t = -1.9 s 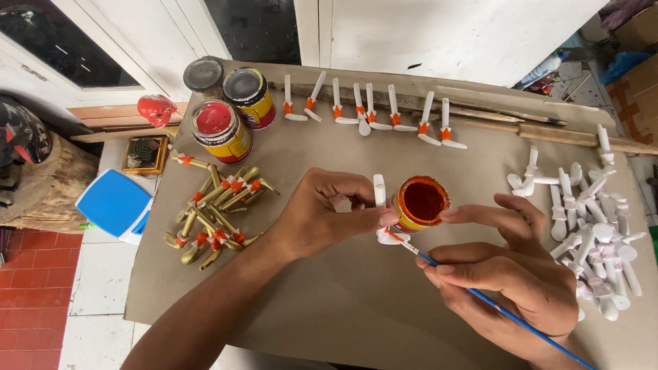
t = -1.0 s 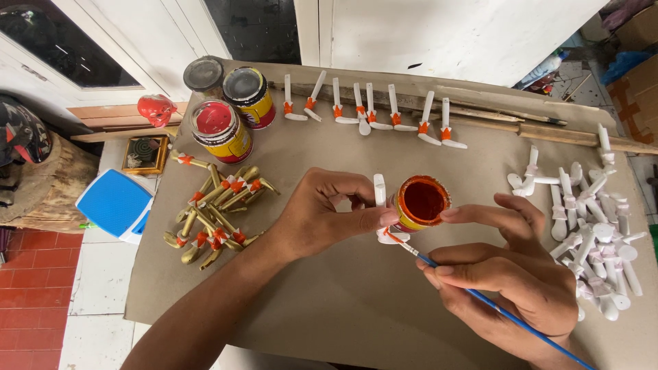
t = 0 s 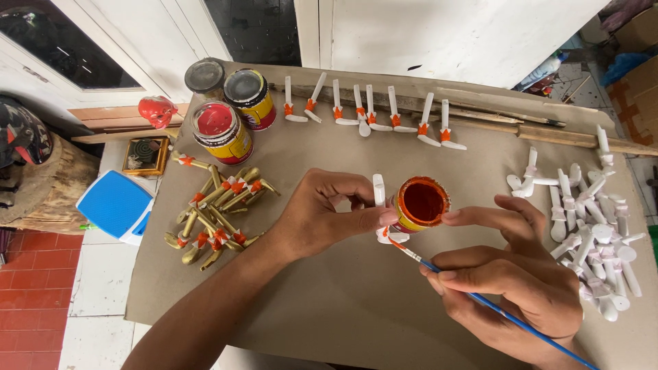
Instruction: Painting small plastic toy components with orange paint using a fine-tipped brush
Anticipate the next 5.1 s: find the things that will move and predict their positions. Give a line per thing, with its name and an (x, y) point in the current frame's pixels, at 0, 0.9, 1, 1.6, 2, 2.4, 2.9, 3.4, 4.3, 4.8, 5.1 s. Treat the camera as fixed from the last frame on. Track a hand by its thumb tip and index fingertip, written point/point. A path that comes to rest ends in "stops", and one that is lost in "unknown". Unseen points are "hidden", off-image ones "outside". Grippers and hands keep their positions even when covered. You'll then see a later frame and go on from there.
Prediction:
left hand: (395, 214)/(376, 224) (396, 213)/(379, 224) (395, 212)/(382, 223) (397, 215)/(380, 227) (398, 218)/(386, 226) (398, 217)/(388, 223) stops

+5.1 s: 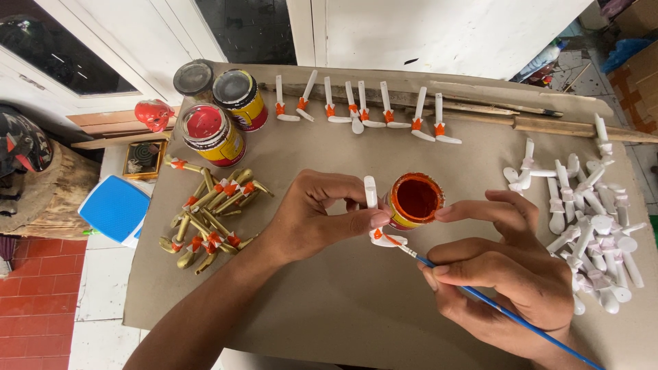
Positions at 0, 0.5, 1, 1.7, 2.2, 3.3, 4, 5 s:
white plastic toy leg: (373, 215) (376, 211) (370, 215) (372, 226) stops
blue fine-tipped paintbrush: (492, 303) (514, 306) (506, 306) (496, 306) (496, 305) (493, 306) stops
left hand: (387, 217)/(383, 222) (381, 205)/(395, 191) (378, 214)/(381, 202) (380, 224)/(384, 211) stops
right hand: (424, 267)/(447, 277) (438, 263)/(463, 276) (426, 266)/(453, 276) (424, 270)/(451, 280) (424, 268)/(449, 278) (422, 269)/(448, 280) (422, 271)/(445, 281) (422, 275)/(444, 286)

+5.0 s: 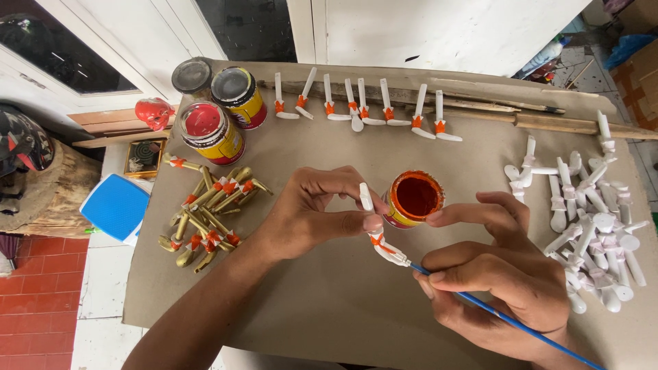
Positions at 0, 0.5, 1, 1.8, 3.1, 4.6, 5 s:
blue fine-tipped paintbrush: (489, 308) (499, 307) (512, 309) (491, 308) (498, 309) (513, 308) (518, 309)

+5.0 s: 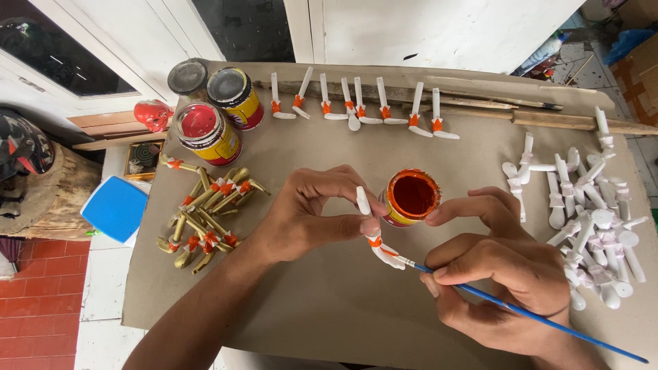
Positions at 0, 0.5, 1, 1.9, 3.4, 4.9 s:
left hand: (378, 226)/(384, 211) (377, 229)/(382, 213) (378, 230)/(383, 214) (379, 233)/(386, 216) (381, 235)/(386, 221) (378, 237)/(384, 227)
right hand: (424, 273)/(445, 281) (426, 272)/(448, 280) (425, 272)/(447, 277) (434, 282)/(473, 286) (422, 273)/(462, 282) (429, 274)/(472, 284)

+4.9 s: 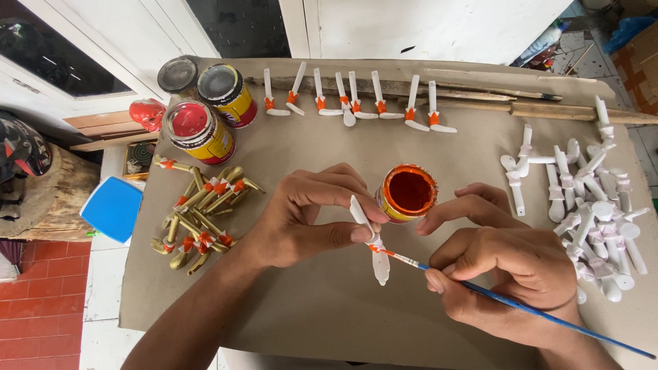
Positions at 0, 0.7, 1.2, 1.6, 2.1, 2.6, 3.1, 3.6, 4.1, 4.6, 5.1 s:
white plastic toy leg: (370, 236) (371, 237) (372, 237) (371, 238) (371, 239) (370, 238) (360, 221) (353, 216) stops
blue fine-tipped paintbrush: (518, 305) (521, 297) (525, 295) (526, 294) (529, 289) (533, 287) (498, 309) (471, 304) (473, 303) (471, 303) (477, 299)
left hand: (372, 236)/(378, 225) (370, 238)/(379, 224) (369, 237)/(381, 222) (367, 238)/(381, 222) (367, 239)/(379, 223) (370, 238)/(372, 223) (375, 227)/(348, 220) (377, 215)/(338, 216) (375, 213)/(341, 214) stops
right hand: (425, 273)/(468, 282) (427, 269)/(467, 278) (432, 266)/(477, 275) (431, 267)/(477, 273) (436, 262)/(481, 273) (447, 263)/(495, 269) (421, 283)/(458, 290) (405, 275)/(440, 284) (400, 269)/(434, 278) (398, 267)/(430, 278) (402, 261)/(435, 274)

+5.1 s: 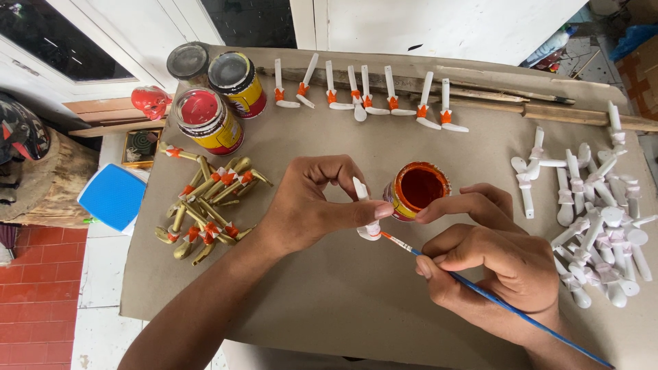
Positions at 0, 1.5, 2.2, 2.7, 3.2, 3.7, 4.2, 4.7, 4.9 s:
white plastic toy leg: (367, 210) (369, 223) (370, 225) (369, 226) (369, 224) (367, 224) stops
blue fine-tipped paintbrush: (492, 298) (521, 293) (525, 299) (521, 296) (527, 302) (511, 305) (515, 298) (517, 304) (503, 306)
left hand: (389, 209)/(356, 208) (383, 230)/(364, 219) (383, 233)/(371, 221) (384, 233)/(367, 223) (385, 233)/(354, 223) (384, 231)/(334, 214) (387, 228)/(336, 215) stops
right hand: (415, 258)/(450, 272) (437, 260)/(479, 270) (438, 279)/(483, 279) (438, 271)/(478, 276) (441, 279)/(485, 281) (429, 277)/(471, 285) (435, 265)/(475, 272) (433, 267)/(475, 278) (419, 269)/(461, 282)

